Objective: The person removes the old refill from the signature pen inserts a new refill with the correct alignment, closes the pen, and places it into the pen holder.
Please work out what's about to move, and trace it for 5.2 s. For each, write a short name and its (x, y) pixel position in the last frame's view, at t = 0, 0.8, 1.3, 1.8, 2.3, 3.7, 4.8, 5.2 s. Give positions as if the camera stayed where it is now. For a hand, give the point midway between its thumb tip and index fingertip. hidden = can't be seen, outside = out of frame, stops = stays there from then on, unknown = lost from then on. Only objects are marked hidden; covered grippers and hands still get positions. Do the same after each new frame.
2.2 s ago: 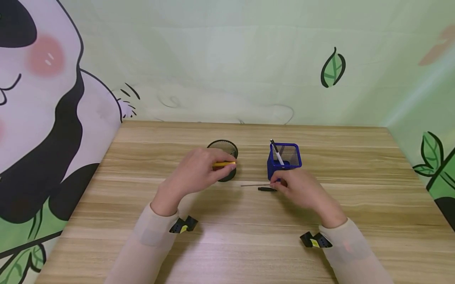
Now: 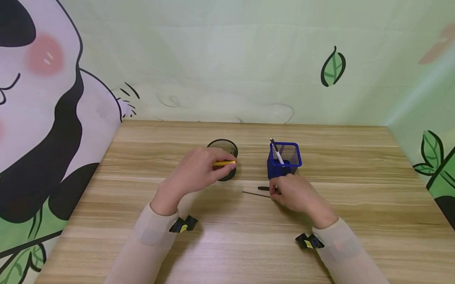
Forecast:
right hand: (266, 191) (266, 190) (266, 189) (262, 186) (260, 178) (236, 153) (229, 154) (230, 154)

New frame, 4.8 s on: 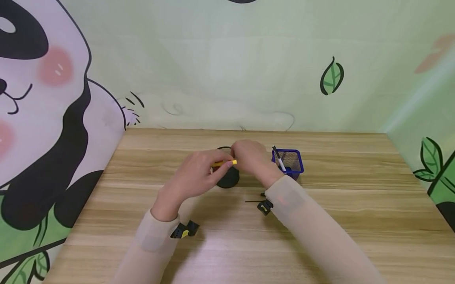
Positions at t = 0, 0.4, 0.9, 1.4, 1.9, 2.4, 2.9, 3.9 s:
thin pen refill: hidden hidden hidden hidden hidden (238, 157) (241, 157) (251, 162)
right hand: (231, 160) (233, 160) (233, 161) (234, 160) (234, 157) (240, 156) (245, 156) (260, 162)

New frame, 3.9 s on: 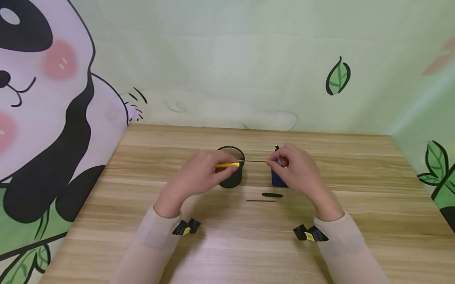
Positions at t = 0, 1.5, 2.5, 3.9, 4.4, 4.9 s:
yellow pen barrel: (227, 165) (230, 167) (233, 169) (238, 172) stops
thin pen refill: (254, 161) (264, 167) (261, 169) (257, 173) stops
left hand: (234, 167) (236, 170) (240, 170) (244, 173) stops
right hand: (263, 161) (276, 168) (271, 170) (263, 174) stops

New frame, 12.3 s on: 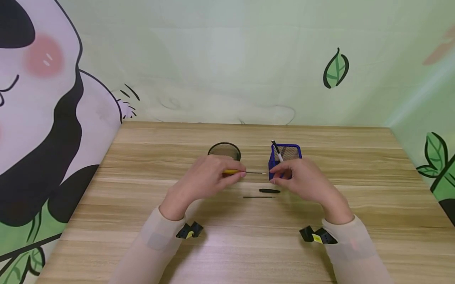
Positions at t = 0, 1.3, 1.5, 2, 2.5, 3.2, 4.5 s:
black pen grip section: (269, 191) (269, 190) (269, 190) (269, 190) (270, 191) (270, 192) (270, 181)
right hand: (266, 175) (269, 188) (268, 188) (269, 190) (269, 188) (271, 188) (270, 180)

